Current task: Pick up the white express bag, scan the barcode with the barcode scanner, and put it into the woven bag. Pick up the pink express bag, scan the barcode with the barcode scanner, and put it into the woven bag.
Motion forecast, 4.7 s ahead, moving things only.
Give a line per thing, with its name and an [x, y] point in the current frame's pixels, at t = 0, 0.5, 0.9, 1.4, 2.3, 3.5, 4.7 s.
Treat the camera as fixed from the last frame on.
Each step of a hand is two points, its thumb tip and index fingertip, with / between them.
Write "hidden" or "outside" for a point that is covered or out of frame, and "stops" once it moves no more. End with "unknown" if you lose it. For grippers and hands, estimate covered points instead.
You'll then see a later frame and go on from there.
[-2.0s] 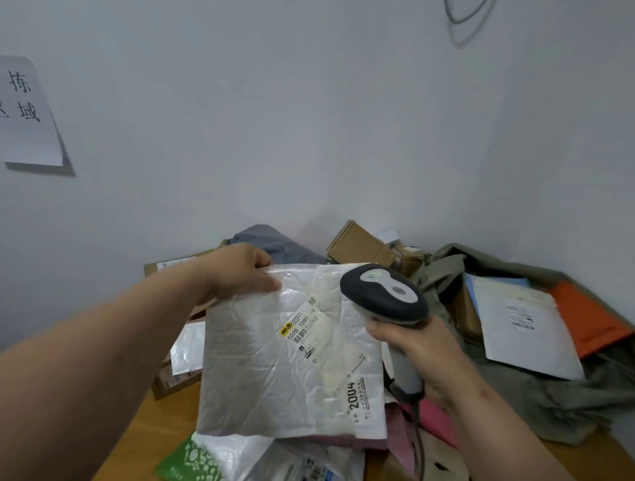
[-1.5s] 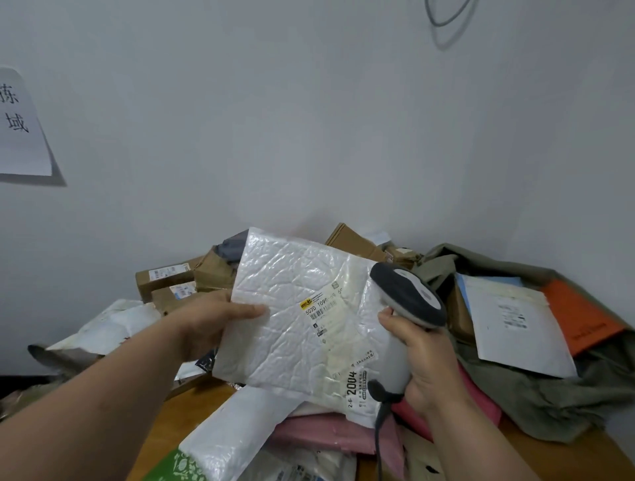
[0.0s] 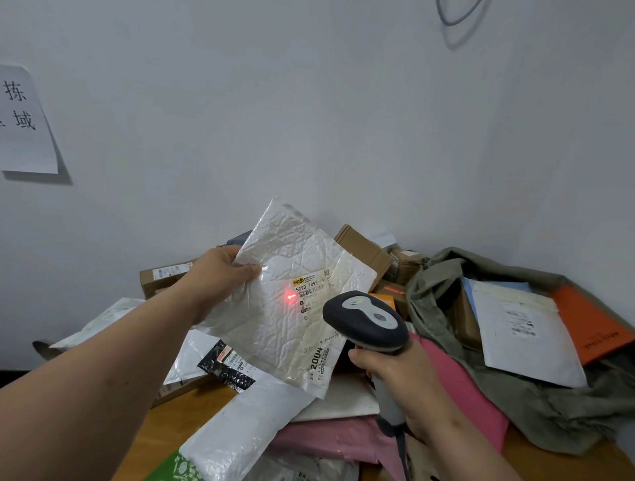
handheld barcode scanner: [370, 335] [393, 334] [443, 335] [517, 331] [533, 312] [473, 347] [462, 302]
white bubble mailer with yellow-marked label: [288, 298] [315, 297] [377, 299] [465, 302] [536, 290] [524, 313] [524, 313]
bright pink express bag: [461, 392] [461, 392] [461, 392] [461, 392] [461, 392] [467, 338] [438, 284]
left hand: [259, 266]/[263, 263] [280, 267]/[285, 264] [336, 280]/[339, 278] [440, 287]/[444, 285] [483, 291]/[474, 286] [412, 359]/[400, 353] [364, 256]/[375, 259]
right hand: [348, 357]/[358, 340] [374, 356]/[381, 350] [422, 349]/[430, 347] [494, 338]/[496, 342] [518, 317]/[519, 310] [453, 349]/[455, 351] [412, 323]/[442, 289]

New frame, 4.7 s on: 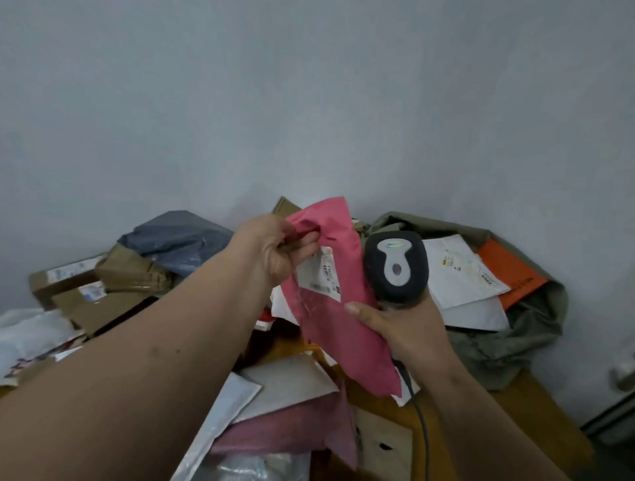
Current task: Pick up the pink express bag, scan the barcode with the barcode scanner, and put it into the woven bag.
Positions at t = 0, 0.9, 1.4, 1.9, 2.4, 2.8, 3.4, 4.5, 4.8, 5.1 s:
handheld barcode scanner: [396, 276] [376, 303] [380, 301] [322, 331] [316, 333] [316, 329] [376, 324] [489, 275] [483, 270] [455, 269]
bright pink express bag: [335, 293] [246, 303] [248, 276] [228, 278] [225, 283] [228, 285] [260, 291] [459, 278] [463, 268] [468, 277]
left hand: [290, 233]/[303, 236] [179, 298]/[185, 279] [186, 278]/[189, 264] [174, 281]/[170, 265] [169, 287]/[166, 270] [173, 285]/[171, 270] [228, 285]/[228, 271] [442, 273]/[430, 261] [433, 268]/[432, 256] [392, 264]/[390, 258]
right hand: [344, 307]/[377, 262] [341, 299]/[345, 290] [349, 304]/[356, 308] [293, 345]/[301, 342] [285, 347]/[291, 347] [285, 341]/[290, 331] [346, 327]/[357, 313] [473, 274]/[477, 268] [466, 270]/[472, 262] [442, 273]/[443, 271]

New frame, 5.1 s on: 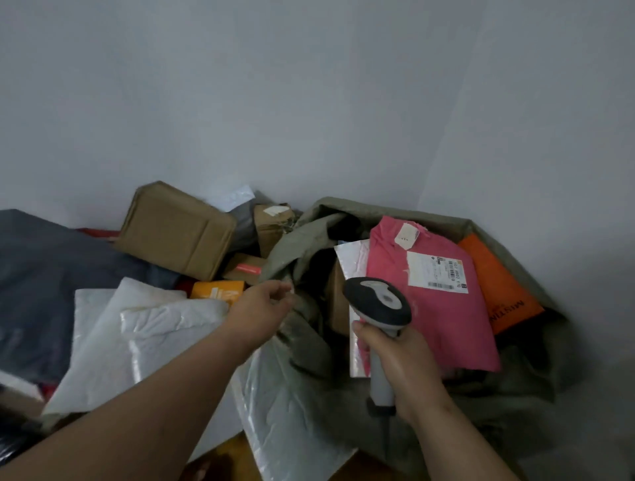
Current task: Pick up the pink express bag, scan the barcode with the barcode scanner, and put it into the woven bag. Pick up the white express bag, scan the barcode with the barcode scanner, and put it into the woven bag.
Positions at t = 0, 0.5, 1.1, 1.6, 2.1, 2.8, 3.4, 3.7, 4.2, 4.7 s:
handheld barcode scanner: [379, 317] [234, 441] [250, 407] [165, 371] outside outside hidden hidden hidden outside
white mailer with teal-striped label: [177, 342] [177, 342] [190, 377] [142, 334] [3, 431] outside outside outside outside outside
left hand: [290, 297]/[294, 285] [82, 392]/[104, 378] [158, 410]/[129, 389] [59, 352]/[76, 305] outside outside outside outside outside outside
right hand: [356, 324]/[359, 321] [192, 447]/[213, 437] [214, 420]/[229, 411] [108, 380]/[146, 361] outside outside unknown

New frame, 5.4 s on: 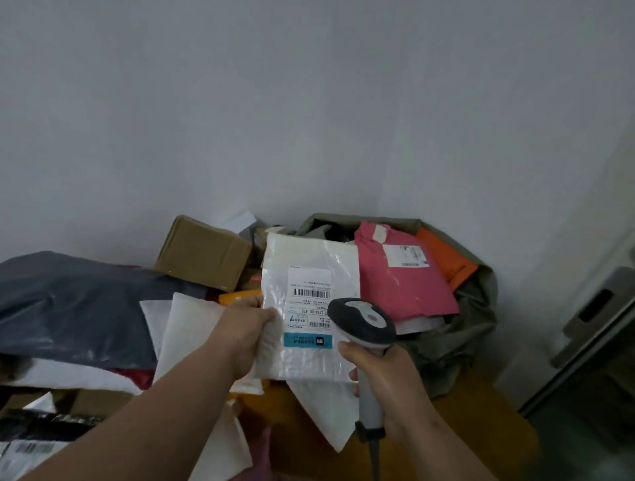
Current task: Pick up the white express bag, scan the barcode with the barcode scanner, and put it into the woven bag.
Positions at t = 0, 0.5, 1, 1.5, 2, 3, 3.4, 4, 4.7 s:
handheld barcode scanner: [364, 336] [408, 265] [394, 262] [349, 282] [251, 355] [261, 326] [183, 348] [104, 414] [107, 397]
white mailer with teal-striped label: [310, 305] [372, 247] [372, 248] [373, 256] stops
white padded mailer with red-marked label: [189, 337] [189, 337] [189, 337] [189, 337] [189, 337] [184, 306] [112, 315] outside outside
left hand: [275, 316]/[284, 306] [359, 256]/[338, 232] [363, 281]/[360, 262] [289, 288]/[288, 274] [150, 389]/[147, 360] [147, 325]/[153, 303] [3, 350]/[28, 345] outside outside
right hand: [337, 345]/[343, 339] [392, 269]/[396, 261] [379, 267]/[382, 265] [331, 290]/[333, 289] [221, 369]/[232, 367] [235, 338]/[242, 338] [150, 367]/[157, 369] [55, 440]/[69, 414] [62, 426]/[73, 393]

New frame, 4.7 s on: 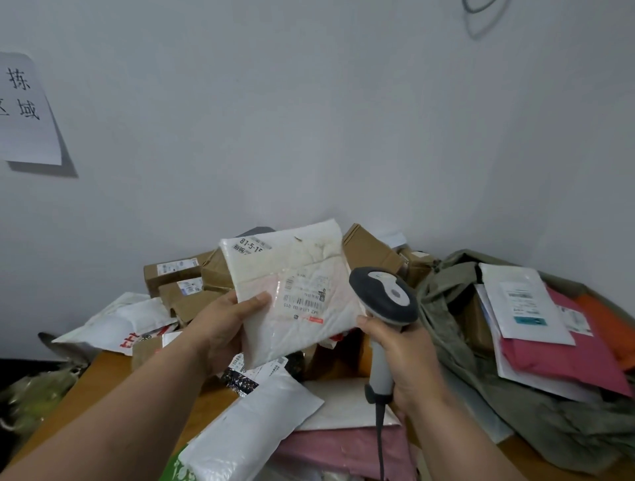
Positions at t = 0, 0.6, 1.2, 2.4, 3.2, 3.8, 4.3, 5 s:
handheld barcode scanner: [383, 311] [352, 322] [344, 330] [500, 349] [573, 313] [522, 289] [530, 273] [540, 292]
white padded mailer with red-marked label: [293, 293] [284, 291] [285, 302] [402, 306] [531, 307] [513, 290] stops
green woven sack: [531, 382] [531, 382] [531, 382] [531, 382] [531, 382] [520, 325] [510, 318] [519, 345]
left hand: [271, 298]/[276, 291] [270, 286]/[271, 276] [271, 278]/[277, 275] [375, 295]/[380, 293] [501, 278]/[488, 262] [475, 216]/[474, 224] [503, 249]/[476, 232] [431, 275]/[428, 269]
right hand: [357, 318]/[367, 303] [332, 347]/[333, 340] [333, 360]/[330, 341] [473, 356]/[480, 353] [558, 318]/[560, 316] [514, 290]/[508, 284] [516, 275]/[517, 272] [522, 293]/[521, 294]

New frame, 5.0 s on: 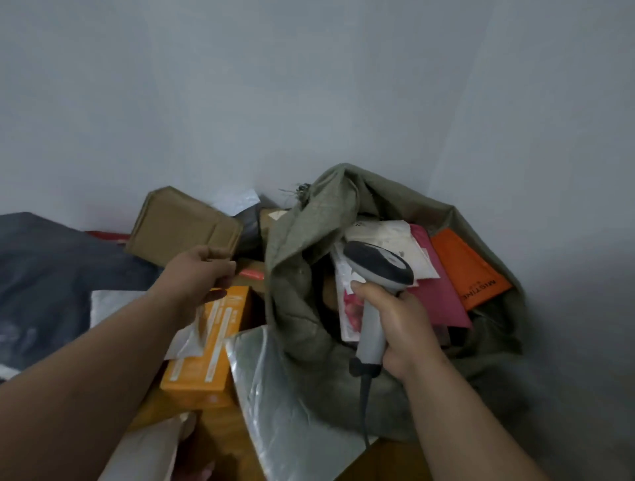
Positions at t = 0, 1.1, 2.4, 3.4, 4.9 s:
handheld barcode scanner: [377, 281] outside outside hidden [418, 340]
narrow white bubble mailer: hidden [102, 454] [59, 355] [47, 350] [359, 304]
left hand: [234, 270]/[233, 259] outside outside outside [341, 274]/[339, 262]
right hand: [352, 286]/[353, 286] outside unknown

